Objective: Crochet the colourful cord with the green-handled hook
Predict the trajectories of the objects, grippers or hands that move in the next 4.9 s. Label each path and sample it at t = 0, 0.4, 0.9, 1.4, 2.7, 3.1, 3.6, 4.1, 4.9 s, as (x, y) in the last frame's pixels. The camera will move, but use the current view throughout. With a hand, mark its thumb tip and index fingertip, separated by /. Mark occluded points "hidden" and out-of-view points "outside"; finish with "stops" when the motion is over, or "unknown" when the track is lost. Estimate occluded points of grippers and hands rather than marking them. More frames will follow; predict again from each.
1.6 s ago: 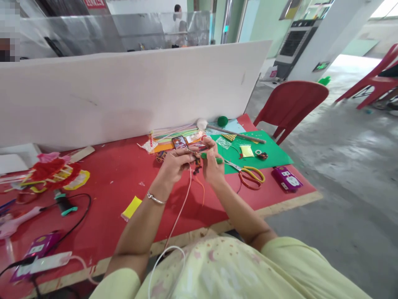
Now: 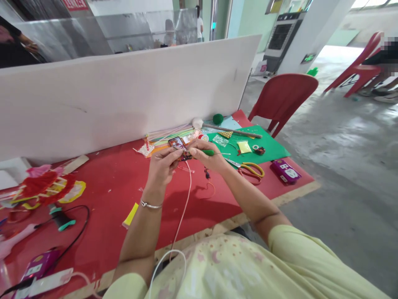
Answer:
green-handled crochet hook: (206, 152) (189, 142) (174, 140) (197, 143) (203, 153) (203, 154) (203, 152) (203, 153) (199, 149)
colourful crocheted cord: (194, 161) (186, 155) (182, 151) (181, 153) (189, 165) (189, 165) (188, 165) (190, 165) (191, 167)
left hand: (183, 151)/(179, 158) (171, 142)/(169, 147) (171, 140)/(173, 142) (177, 143)/(173, 148) (185, 152)/(185, 147) (185, 151)/(186, 147) (184, 150)/(184, 148) (184, 150)/(185, 147) (183, 149)/(181, 148)
right hand: (188, 152)/(191, 157) (181, 146)/(179, 144) (179, 144)/(179, 141) (182, 139)/(187, 153) (196, 143)/(194, 158) (197, 145)/(195, 160) (190, 157)/(193, 154) (192, 158)/(199, 153) (187, 158)/(188, 154)

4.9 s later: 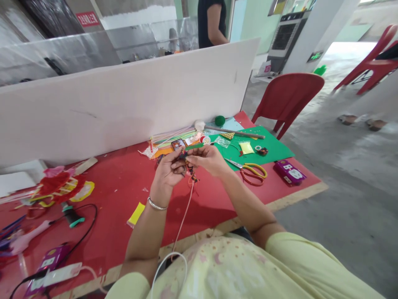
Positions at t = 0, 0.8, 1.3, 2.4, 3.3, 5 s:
green-handled crochet hook: (198, 149) (197, 147) (197, 146) (200, 147) (203, 151) (211, 144)
colourful crocheted cord: (190, 167) (190, 168) (190, 168) (190, 168) (192, 167) (194, 176)
left hand: (183, 149)/(181, 149) (182, 150)/(182, 148) (183, 149)/(181, 150) (185, 150)/(183, 150) (187, 151)/(184, 151) (191, 170)/(195, 163)
right hand: (186, 158)/(188, 155) (190, 155)/(189, 155) (190, 155)/(190, 155) (189, 155)/(191, 155) (192, 150)/(195, 152) (200, 155)/(203, 157)

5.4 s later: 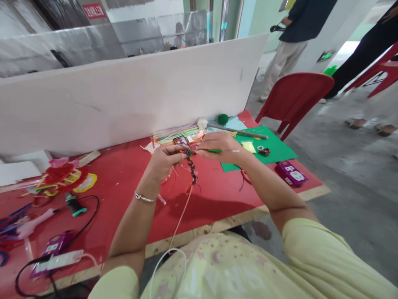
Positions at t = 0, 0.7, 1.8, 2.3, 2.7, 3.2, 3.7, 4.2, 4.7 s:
green-handled crochet hook: (212, 147) (211, 160) (206, 158) (209, 157) (211, 160) (209, 160) (205, 164) (204, 164) (209, 160)
colourful crocheted cord: (192, 166) (191, 172) (191, 166) (191, 170) (195, 162) (195, 171) (191, 161) (193, 162) (187, 175)
left hand: (188, 156)/(189, 149) (186, 163)/(190, 159) (183, 149)/(189, 150) (189, 158)/(191, 152) (195, 160)/(195, 151) (194, 160)/(192, 147) (195, 156)/(190, 144) (195, 153)/(191, 146) (188, 163)/(191, 153)

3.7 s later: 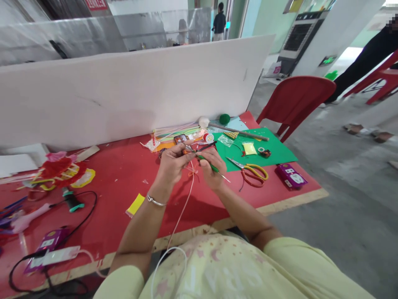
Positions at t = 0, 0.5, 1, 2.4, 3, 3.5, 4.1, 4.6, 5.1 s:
green-handled crochet hook: (208, 164) (206, 163) (212, 160) (211, 159) (215, 161) (215, 156) (210, 156) (203, 153) (208, 152)
colourful crocheted cord: (194, 159) (195, 160) (189, 173) (195, 166) (187, 174) (201, 168) (188, 173) (183, 165) (185, 163)
left hand: (198, 155)/(193, 143) (198, 152)/(194, 145) (190, 161)/(193, 151) (195, 159)/(195, 149) (186, 167)/(191, 160) (200, 160)/(200, 153) (195, 153)/(194, 161) (185, 152)/(187, 149) (183, 154)/(185, 151)
right hand: (200, 161)/(195, 155) (200, 159)/(196, 153) (202, 160)/(197, 157) (208, 152)/(199, 157) (204, 164)/(199, 160) (209, 151)/(203, 158) (199, 152)/(199, 161) (194, 147)/(193, 155) (196, 150)/(192, 153)

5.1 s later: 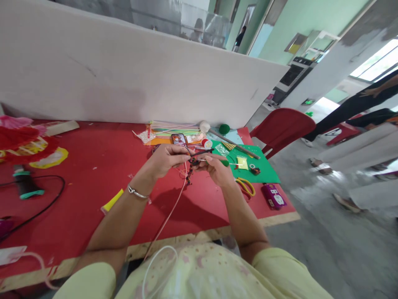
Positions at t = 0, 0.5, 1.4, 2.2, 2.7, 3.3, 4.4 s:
green-handled crochet hook: (218, 162) (221, 167) (218, 176) (216, 169) (210, 174) (217, 173) (231, 171)
colourful crocheted cord: (191, 168) (197, 170) (198, 169) (197, 171) (198, 168) (195, 175) (196, 180)
left hand: (191, 158)/(193, 155) (196, 160)/(197, 157) (191, 167)/(196, 162) (202, 164)/(200, 155) (203, 159)/(200, 153) (196, 166)/(194, 164) (198, 172)/(198, 170)
right hand: (206, 157)/(198, 158) (207, 161)/(200, 166) (204, 174)/(199, 176) (209, 161)/(200, 168) (203, 164)/(199, 164) (206, 172)/(201, 168) (218, 170)/(211, 174)

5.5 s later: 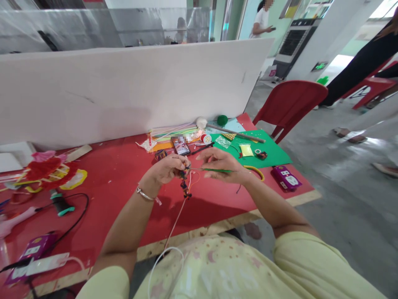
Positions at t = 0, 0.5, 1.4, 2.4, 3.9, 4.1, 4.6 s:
green-handled crochet hook: (217, 170) (209, 163) (191, 149) (191, 143) (190, 139) (190, 141) (181, 158)
colourful crocheted cord: (185, 180) (195, 166) (174, 158) (175, 156) (175, 158) (173, 154) (169, 150)
left hand: (184, 170)/(187, 170) (190, 159)/(194, 158) (169, 148)/(169, 148) (169, 148)/(168, 141) (166, 154)/(169, 148) (166, 152)/(168, 147) (165, 149)/(165, 142)
right hand: (206, 177)/(200, 174) (199, 158)/(192, 164) (174, 145)/(173, 159) (176, 136)/(177, 152) (175, 141)/(174, 147) (174, 142)/(175, 150) (171, 153)/(168, 149)

